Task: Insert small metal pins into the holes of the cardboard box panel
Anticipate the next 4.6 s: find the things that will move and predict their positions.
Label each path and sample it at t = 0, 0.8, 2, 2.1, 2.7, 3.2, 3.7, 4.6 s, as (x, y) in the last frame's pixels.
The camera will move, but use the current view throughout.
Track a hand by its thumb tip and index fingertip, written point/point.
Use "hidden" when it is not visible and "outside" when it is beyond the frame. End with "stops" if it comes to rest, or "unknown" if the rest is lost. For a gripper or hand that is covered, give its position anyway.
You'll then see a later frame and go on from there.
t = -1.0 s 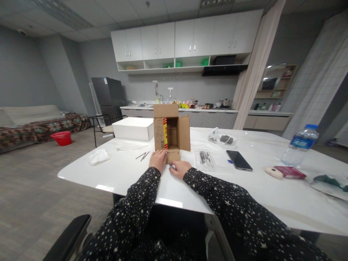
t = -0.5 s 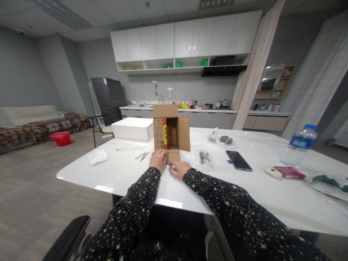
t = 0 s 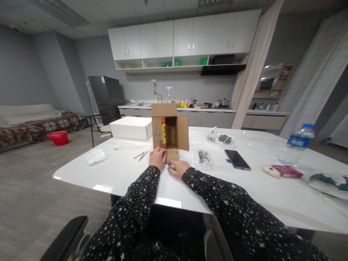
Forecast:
left hand: (166, 153)/(166, 153) (166, 152)/(166, 151) (165, 154)/(165, 153) (165, 154)/(166, 153) (168, 160)/(169, 160) (168, 161)/(170, 161) (167, 164)/(169, 162) (166, 163)/(166, 162)

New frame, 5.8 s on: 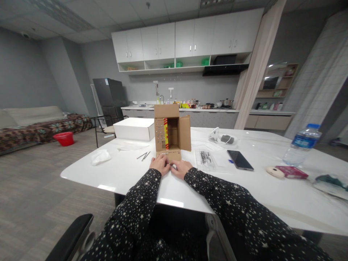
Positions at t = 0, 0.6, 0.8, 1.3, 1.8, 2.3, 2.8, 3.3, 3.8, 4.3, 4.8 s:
small metal pin: hidden hidden (167, 161) (165, 154) (166, 155) (165, 154) (163, 153) (167, 148) (164, 151) stops
left hand: (168, 165)/(168, 164) (168, 163)/(168, 163) (167, 161)/(167, 161) (165, 156)/(166, 155) (167, 156)/(167, 155) (165, 156)/(166, 155) (163, 154)/(163, 153) (168, 150)/(168, 148) (165, 152)/(165, 150) stops

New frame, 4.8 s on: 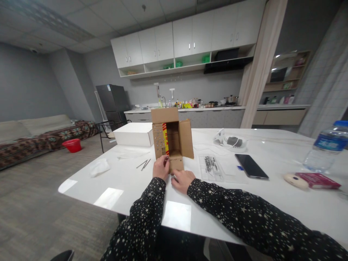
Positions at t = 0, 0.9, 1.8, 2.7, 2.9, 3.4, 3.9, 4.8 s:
left hand: (168, 160)/(169, 157) (171, 160)/(171, 158) (169, 160)/(171, 158) (169, 161)/(171, 159) (169, 163)/(171, 159) (171, 167)/(173, 166) (170, 171)/(173, 170) (169, 173)/(171, 172)

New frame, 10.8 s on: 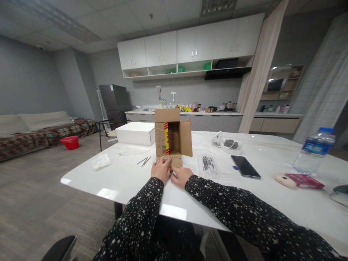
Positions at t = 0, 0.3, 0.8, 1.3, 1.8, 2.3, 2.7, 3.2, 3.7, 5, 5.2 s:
small metal pin: hidden hidden hidden hidden (173, 171) (173, 171) (172, 171) (173, 171) (172, 171) (170, 164) (169, 162)
left hand: (168, 168)/(171, 158) (168, 168)/(172, 159) (168, 168)/(170, 165) (169, 170)/(170, 169) (169, 171)/(170, 170) (169, 171)/(170, 171) (169, 171)/(170, 171) (169, 171)/(170, 171) (170, 172)/(171, 171) (170, 165)/(170, 166) (168, 162)/(168, 162)

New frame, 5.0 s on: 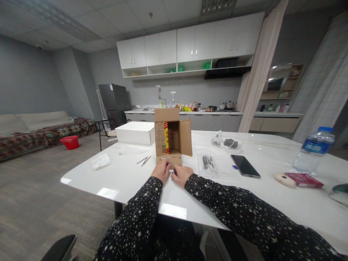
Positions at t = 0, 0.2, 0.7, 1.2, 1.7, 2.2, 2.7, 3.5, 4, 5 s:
small metal pin: (170, 164) (169, 161) (168, 159) (168, 158) (169, 157) (170, 157) hidden hidden hidden hidden
small metal pin: hidden hidden hidden hidden hidden hidden hidden (176, 169) (176, 168) (169, 158)
left hand: (169, 165)/(170, 165) (168, 162)/(168, 162) (166, 161)/(167, 160) (167, 161)/(168, 160) (169, 158)/(170, 156) (169, 162)/(172, 156) (169, 164)/(172, 156) (175, 169)/(174, 169) (174, 168)/(173, 168) (169, 159)/(169, 159)

